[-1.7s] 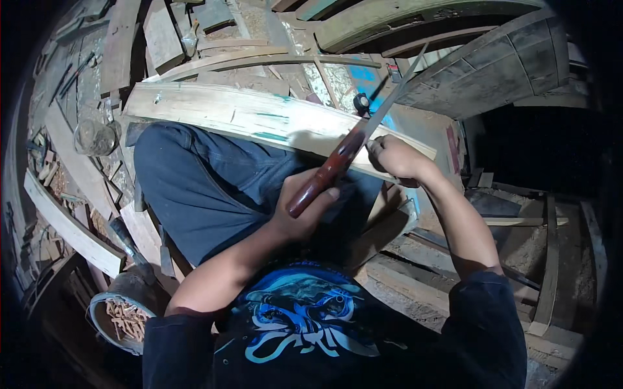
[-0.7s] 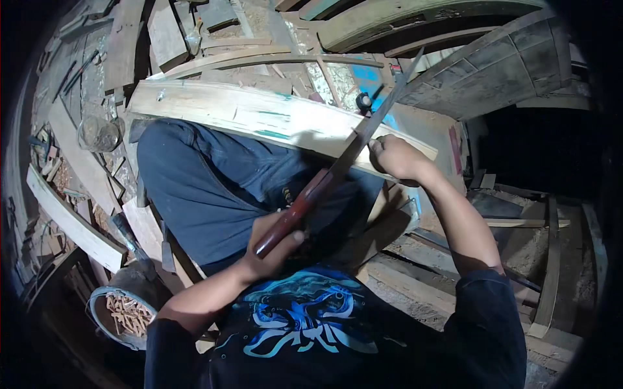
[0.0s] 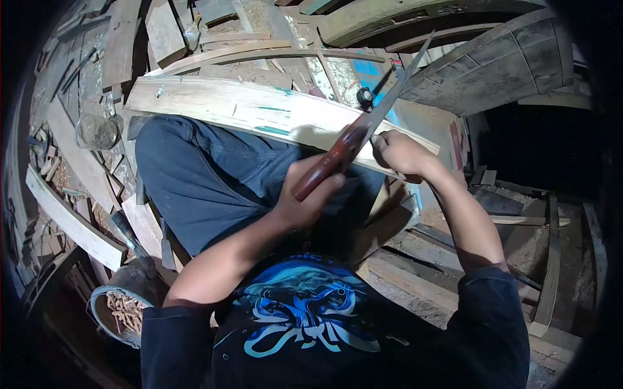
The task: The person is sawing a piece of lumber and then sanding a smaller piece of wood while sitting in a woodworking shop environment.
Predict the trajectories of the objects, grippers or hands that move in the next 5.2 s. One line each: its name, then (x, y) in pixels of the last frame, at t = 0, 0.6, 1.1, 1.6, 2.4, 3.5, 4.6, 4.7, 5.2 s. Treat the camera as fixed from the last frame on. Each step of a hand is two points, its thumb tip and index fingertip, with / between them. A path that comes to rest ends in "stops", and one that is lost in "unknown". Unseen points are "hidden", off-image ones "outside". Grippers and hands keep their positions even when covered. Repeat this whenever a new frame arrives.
hand saw with red-brown handle: (362, 131) (336, 137) (220, 77) (86, 218) (117, 225) (103, 189) stops
small thin wooden peg: hidden hidden (336, 99) (366, 130) hidden hidden (416, 188) hidden hidden
left hand: (338, 189)/(338, 182) (311, 196)/(313, 193) (174, 232)/(185, 197) (98, 219)/(105, 228) (136, 226)/(132, 227) (202, 144)/(173, 102) unknown
right hand: (375, 136)/(386, 150) (362, 140)/(368, 152) (358, 111)/(364, 119) (382, 137)/(389, 150) (391, 142)/(403, 150) (426, 178)/(412, 167) (420, 190)/(407, 180) (406, 189)/(401, 185) (351, 180)/(354, 174)

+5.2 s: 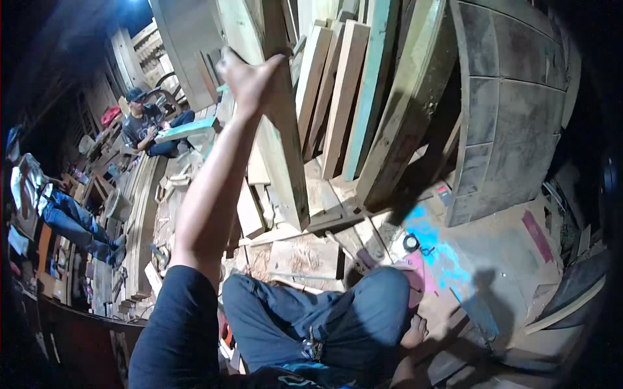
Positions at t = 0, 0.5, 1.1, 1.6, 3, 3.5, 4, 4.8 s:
long pale lumber beam with green paint marks: (271, 97) (349, 106) (359, 123) (359, 130) stops
small thin wooden peg: hidden hidden hidden hidden (303, 257) (283, 276) (307, 313) (307, 326)
left hand: (279, 60)/(234, 48) (373, 79)/(333, 56) (376, 101)/(357, 78) (236, 285)/(235, 284) (270, 251)/(268, 251) (274, 262)/(276, 259) (297, 311)/(298, 307) (304, 331)/(304, 331)
right hand: (412, 322)/(415, 316) (410, 328)/(411, 321) (416, 324)/(417, 318) (450, 285)/(447, 279) (310, 263)/(315, 252) (297, 286)/(303, 275) (306, 314)/(308, 307) (310, 327)/(311, 316)

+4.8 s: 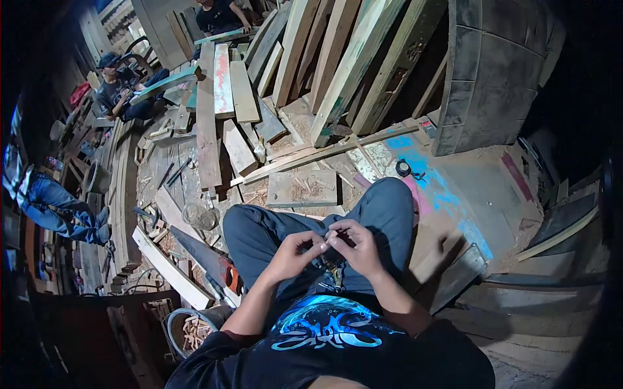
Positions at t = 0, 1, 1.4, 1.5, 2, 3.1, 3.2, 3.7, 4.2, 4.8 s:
small thin wooden peg: (327, 240) hidden hidden hidden hidden (333, 217) (340, 219) (352, 226) (345, 220) (322, 217)
wooden sanding stick wrapped in pink sandpaper: (360, 180) (360, 180) (360, 180) (360, 180) (389, 182) (370, 226) (369, 229) (368, 229) (361, 229) (331, 229)
left hand: (326, 246)/(323, 249) (232, 209)/(223, 205) (227, 208)/(234, 212) (223, 212)/(236, 215) (222, 216)/(223, 218) (330, 227)/(334, 210) (337, 228)/(343, 212) (351, 236)/(356, 215) (342, 226)/(342, 215) (316, 222)/(308, 226)
right hand: (332, 239)/(331, 229) (421, 191)/(421, 185) (413, 187)/(412, 186) (408, 187)/(401, 189) (411, 186)/(410, 178) (394, 258)/(395, 242) (392, 258)/(395, 244) (383, 257)/(389, 244) (374, 259)/(380, 242) (341, 263)/(342, 246)

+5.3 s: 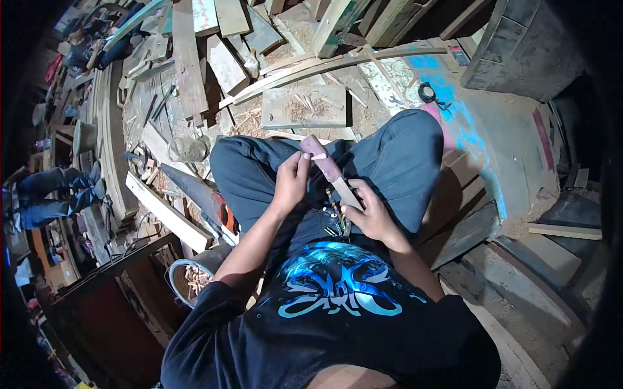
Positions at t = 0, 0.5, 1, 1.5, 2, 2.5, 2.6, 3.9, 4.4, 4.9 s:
small thin wooden peg: (317, 157) (330, 163) (325, 164) (319, 165) (308, 159) (311, 160) (314, 158) hidden hidden hidden
left hand: (313, 159)/(309, 169) (323, 164)/(317, 157) (320, 184)/(330, 158) (321, 183)/(316, 151) (311, 167)/(310, 153) (309, 164)/(304, 164) (311, 165)/(308, 162) (316, 182)/(323, 166) (314, 180)/(322, 164) (318, 185)/(327, 167)

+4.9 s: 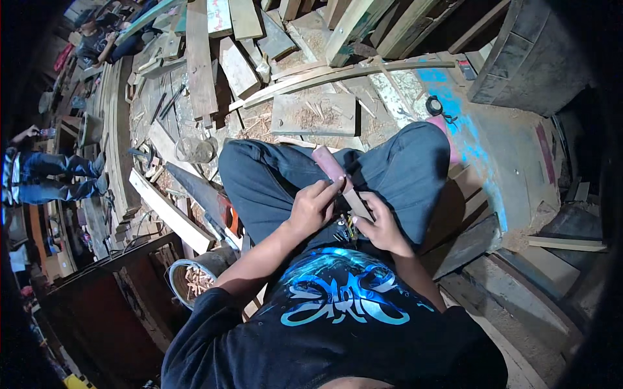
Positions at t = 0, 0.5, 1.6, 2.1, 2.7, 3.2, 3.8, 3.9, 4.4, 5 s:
small thin wooden peg: hidden (303, 156) (321, 150) (322, 154) hidden hidden hidden hidden hidden (297, 142)
wooden sanding stick wrapped in pink sandpaper: (343, 183) (340, 180) (338, 169) (336, 173) stops
left hand: (326, 192)/(336, 175) (303, 168)/(299, 151) (315, 158)/(317, 145) (314, 164)/(319, 152) (317, 173)/(323, 157) (315, 176)/(324, 159) (310, 175)/(318, 158) (314, 181)/(323, 166) (315, 188)/(324, 167) (286, 148)/(295, 138)
right hand: (353, 218)/(354, 196) (351, 217)/(354, 196) (346, 205)/(350, 184) (346, 211)/(349, 190) stops

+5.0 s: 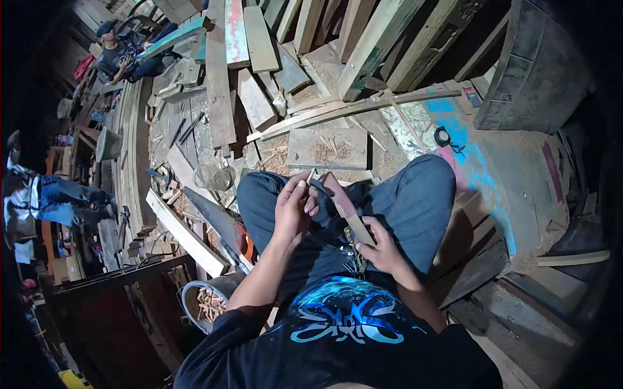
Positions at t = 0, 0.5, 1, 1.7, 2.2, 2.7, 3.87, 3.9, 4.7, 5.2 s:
small thin wooden peg: (311, 177) (339, 199) hidden hidden hidden hidden hidden hidden hidden hidden
left hand: (301, 182)/(309, 173) (335, 207)/(337, 196) (325, 206)/(331, 189) (324, 215)/(332, 198) (327, 214)/(335, 198) (324, 212)/(333, 197) (326, 214)/(332, 198) (329, 219)/(337, 205) stops

